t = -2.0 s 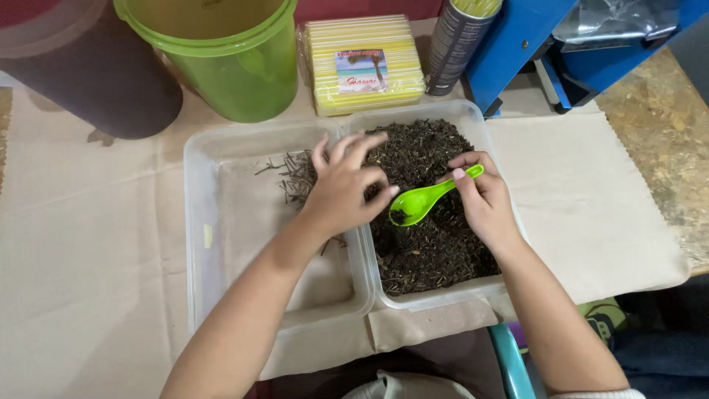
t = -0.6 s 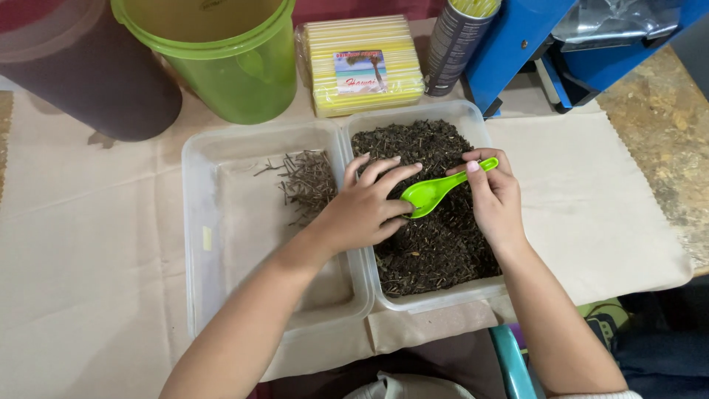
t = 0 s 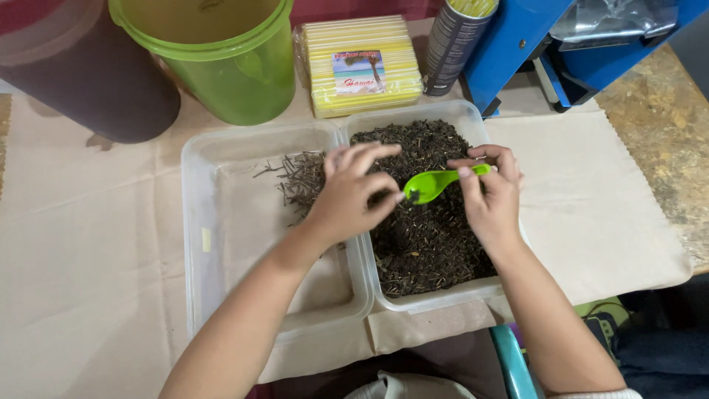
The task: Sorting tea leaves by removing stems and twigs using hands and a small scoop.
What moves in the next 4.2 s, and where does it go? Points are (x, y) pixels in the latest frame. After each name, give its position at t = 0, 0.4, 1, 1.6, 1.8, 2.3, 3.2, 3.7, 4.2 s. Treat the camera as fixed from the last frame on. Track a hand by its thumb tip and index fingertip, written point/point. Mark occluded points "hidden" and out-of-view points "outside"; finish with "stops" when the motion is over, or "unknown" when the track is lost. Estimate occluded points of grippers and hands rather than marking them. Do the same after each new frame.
small green plastic scoop: (438, 183) (435, 195) (440, 180) (417, 206) (417, 208) (432, 200) (426, 187) (422, 199) (434, 198)
left hand: (398, 195)/(391, 196) (325, 162)/(314, 163) (387, 189)/(372, 165) (383, 186)/(372, 166) (384, 187)/(373, 167) (391, 195)/(392, 182) (385, 203)/(392, 191) (385, 202)/(391, 192) (388, 206)/(398, 202)
right hand: (464, 167)/(450, 164) (439, 182)/(443, 176) (457, 176)/(459, 171) (427, 196)/(437, 196) (427, 197)/(442, 196) (447, 185)/(455, 189) (440, 184)/(437, 181) (433, 191)/(435, 187) (449, 179)/(452, 184)

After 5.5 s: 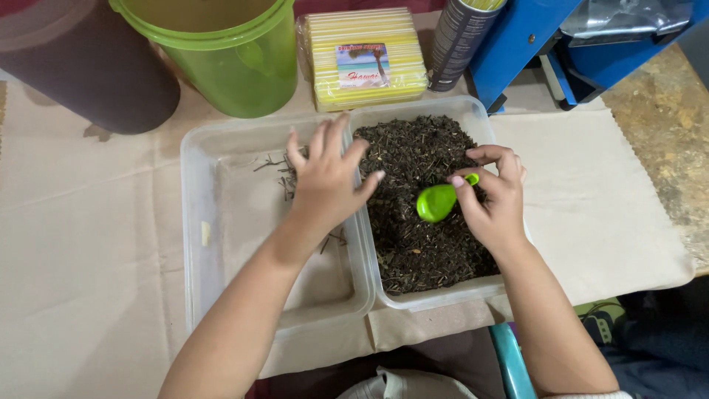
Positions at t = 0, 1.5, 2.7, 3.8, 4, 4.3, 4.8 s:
small green plastic scoop: (442, 198) (430, 221) (437, 193) (418, 207) (420, 203) (417, 212) (408, 219)
left hand: (372, 174)/(363, 148) (388, 194)/(381, 175) (395, 201)/(402, 203) (332, 167)/(326, 141) (333, 164)/(332, 142) (335, 166)/(337, 143) (331, 164)/(341, 148)
right hand: (455, 177)/(453, 181) (429, 185)/(450, 199) (461, 165)/(456, 170) (428, 196)/(428, 190) (429, 197)/(429, 191) (424, 199)/(425, 196) (411, 218)/(409, 215)

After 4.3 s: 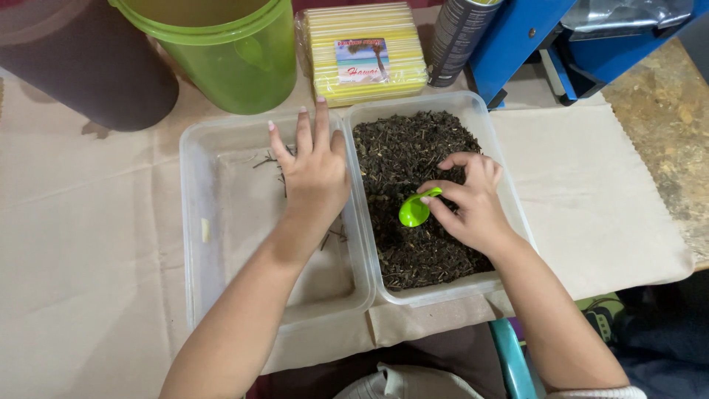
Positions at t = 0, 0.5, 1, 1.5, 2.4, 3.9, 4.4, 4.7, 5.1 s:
small green plastic scoop: (417, 208) (408, 215) (427, 198) (436, 192) (442, 184) (433, 188) (430, 179) (434, 188) (435, 191)
left hand: (335, 163)/(337, 139) (331, 161)/(341, 145) (357, 163)/(372, 163) (392, 212)/(408, 213) (406, 202)/(405, 205) (340, 163)/(349, 140) (383, 181)/(374, 156) (381, 181)/(372, 160) (382, 181)/(372, 163)
right hand: (424, 196)/(425, 192) (411, 214)/(410, 212) (440, 183)/(447, 180) (451, 173)/(449, 169) (461, 164)/(459, 159) (443, 175)/(444, 172) stops

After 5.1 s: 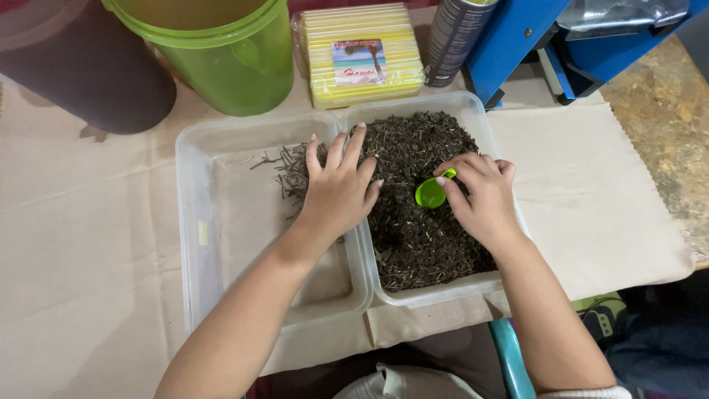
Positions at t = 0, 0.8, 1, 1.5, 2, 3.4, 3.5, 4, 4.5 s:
small green plastic scoop: (432, 192) (433, 192) (435, 189) (434, 187) (433, 187) (400, 195) (416, 205) (379, 129) (398, 163)
left hand: (379, 182)/(369, 164) (379, 183)/(372, 174) (374, 178)/(368, 170) (403, 221)/(411, 210) (407, 209)/(404, 211) (366, 235)/(350, 192) (366, 235)/(352, 194) (360, 215)/(356, 196) (352, 202)/(355, 198)
right hand: (439, 178)/(436, 174) (454, 172)/(451, 168) (460, 165)/(457, 159) (460, 162)/(458, 158) (461, 164)/(458, 157) (435, 219)/(418, 217) (448, 228)/(434, 226) (398, 138)/(391, 127) (402, 156)/(403, 155)

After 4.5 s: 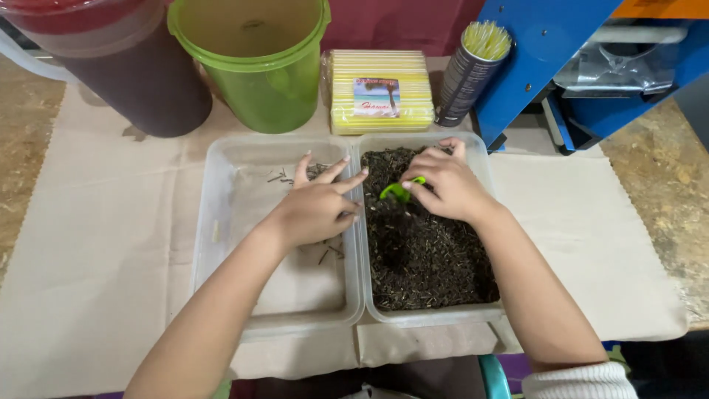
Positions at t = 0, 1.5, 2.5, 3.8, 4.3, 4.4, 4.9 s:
small green plastic scoop: (400, 190) (405, 170) (398, 177) (403, 183) (394, 205) (393, 206) (392, 200)
left hand: (354, 220)/(357, 217) (367, 216)/(354, 214) (367, 218)/(357, 209) (363, 202)/(364, 193) stops
right hand: (404, 183)/(406, 183) (421, 155)/(417, 156) (412, 159)/(409, 161) (420, 157)/(420, 165) (397, 180)/(409, 191) (396, 182)/(408, 191) (395, 181)/(404, 182)

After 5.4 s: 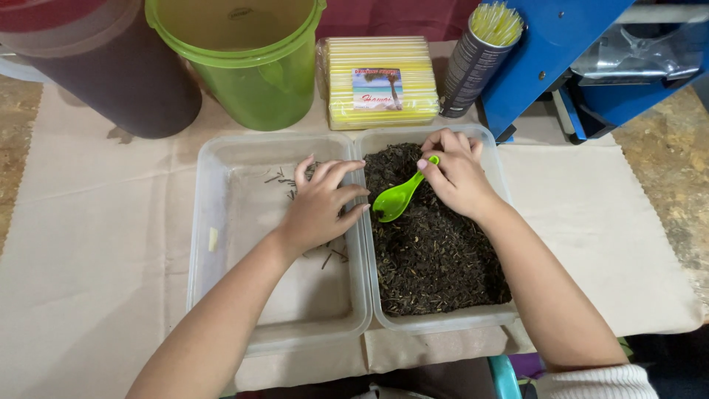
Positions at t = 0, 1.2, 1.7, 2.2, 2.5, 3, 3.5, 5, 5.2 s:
small green plastic scoop: (401, 195) (408, 184) (408, 183) (409, 183) (406, 186) (406, 163) (429, 129) (439, 159) (446, 157)
left hand: (364, 204)/(364, 194) (376, 213)/(378, 209) (350, 178)/(344, 181) (378, 213)/(381, 194) (379, 212)/(378, 206) (364, 194)/(361, 193) (331, 169)/(330, 171) stops
right hand: (421, 164)/(429, 174) (436, 148)/(432, 163) (439, 145)/(433, 158) (437, 147)/(430, 160) (434, 148)/(428, 161) (440, 144)/(435, 147) (439, 146)/(443, 132) (444, 140)/(457, 147) (468, 128)/(474, 141)

